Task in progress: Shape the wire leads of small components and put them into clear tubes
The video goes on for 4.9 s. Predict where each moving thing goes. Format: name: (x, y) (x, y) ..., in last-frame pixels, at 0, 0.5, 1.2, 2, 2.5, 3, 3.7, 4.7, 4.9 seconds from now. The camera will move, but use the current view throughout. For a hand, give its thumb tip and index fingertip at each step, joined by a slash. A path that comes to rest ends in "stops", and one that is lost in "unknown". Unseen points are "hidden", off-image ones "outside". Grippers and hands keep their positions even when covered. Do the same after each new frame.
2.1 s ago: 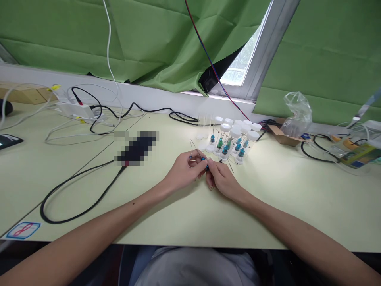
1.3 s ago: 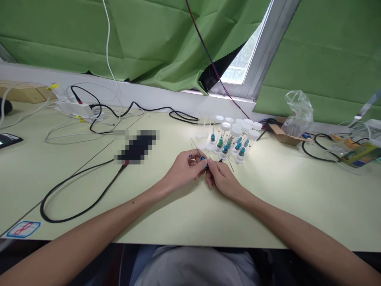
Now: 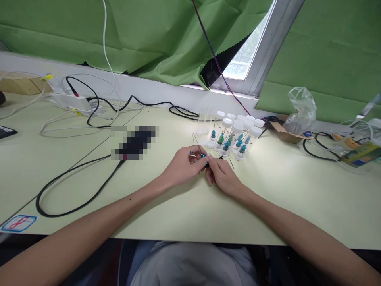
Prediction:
left hand: (209, 159)/(207, 161) (213, 153)/(207, 158) stops
right hand: (208, 155)/(208, 178) (208, 155)/(204, 171) (205, 158)/(205, 162) (210, 154)/(208, 167) (208, 156)/(207, 165) (207, 157)/(207, 162) (210, 154)/(207, 168) (207, 157)/(207, 162) (211, 153)/(208, 167)

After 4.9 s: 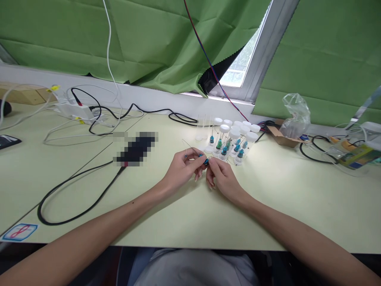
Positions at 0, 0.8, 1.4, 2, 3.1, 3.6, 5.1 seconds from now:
right hand: (210, 159)/(207, 172) (207, 161)/(206, 172) (207, 161)/(206, 173) (203, 165)/(202, 178) (207, 161)/(205, 171) (211, 159)/(208, 178) (205, 162)/(207, 186)

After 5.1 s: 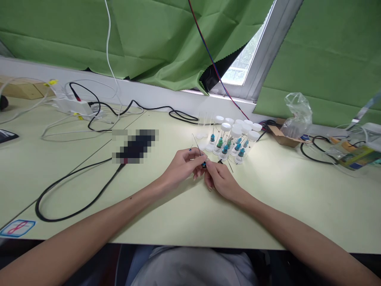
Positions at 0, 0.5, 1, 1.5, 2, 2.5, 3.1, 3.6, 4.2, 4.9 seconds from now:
teal component with wire leads: (204, 164) (205, 163) (206, 159) (207, 158) (207, 159) (207, 160) (207, 159) (206, 158) (206, 162) (214, 167)
left hand: (211, 157)/(206, 163) (212, 156)/(206, 163) (210, 154)/(206, 158) (210, 154)/(206, 157) (210, 154)/(207, 158) (210, 154)/(205, 162) (210, 154)/(203, 161) (209, 157)/(203, 159) (211, 164)/(201, 171) (206, 157)/(202, 161)
right hand: (206, 161)/(207, 184) (208, 159)/(207, 182) (207, 160)/(206, 170) (205, 161)/(209, 162) (209, 158)/(209, 164) (210, 157)/(209, 168) (208, 160)/(209, 167) (212, 154)/(210, 162) (215, 155)/(210, 161) (220, 151)/(220, 160)

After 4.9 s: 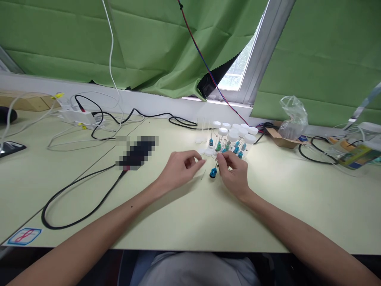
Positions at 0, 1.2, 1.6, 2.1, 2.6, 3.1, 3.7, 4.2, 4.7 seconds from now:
teal component with wire leads: (213, 171) (217, 167) (216, 167) (216, 167) (210, 167) (219, 154) (214, 156) (206, 159) (203, 161)
clear plastic tube: (199, 133) (199, 133) (200, 130) (198, 130) (198, 145) (203, 152) (205, 157) stops
left hand: (205, 162)/(201, 166) (197, 135)/(190, 123) (201, 133)/(196, 130) (197, 133)/(193, 129) (190, 154)/(191, 147) (191, 160)/(194, 154) (196, 166)/(200, 160) stops
right hand: (219, 155)/(219, 164) (219, 151)/(219, 159) (217, 152)/(218, 160) (217, 150)/(219, 157) (213, 154)/(212, 158) (235, 144)/(233, 147) (236, 141)/(235, 146) (228, 145)/(226, 149) (225, 147)/(224, 154)

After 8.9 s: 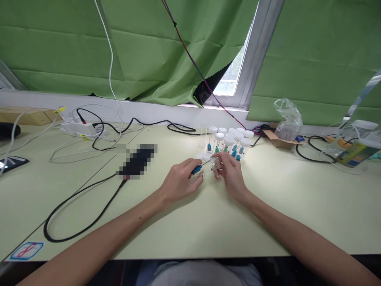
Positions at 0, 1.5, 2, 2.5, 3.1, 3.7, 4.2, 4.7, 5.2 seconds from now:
teal component with wire leads: (197, 169) (195, 171) (195, 170) (207, 165) (209, 170) (209, 173) (207, 172) stops
clear plastic tube: (204, 168) (203, 169) (202, 166) (208, 165) (208, 172) (209, 176) (207, 176) (205, 172) (204, 171)
white tube cap: hidden hidden hidden hidden hidden hidden (192, 166) (192, 162) (189, 155)
left hand: (199, 173)/(203, 166) (199, 175)/(203, 169) (202, 173)/(202, 156) (205, 169)/(204, 159) (199, 164)/(204, 161) (200, 165)/(204, 166) (199, 167)/(200, 166) (196, 162)/(201, 162) (193, 147)/(191, 152)
right hand: (221, 152)/(214, 159) (216, 156)/(208, 162) (213, 158)/(205, 163) (213, 159)/(215, 162) (211, 161)/(211, 162) (209, 164)/(208, 164) (204, 167)/(205, 165) (200, 174)/(202, 168) (200, 174)/(201, 169)

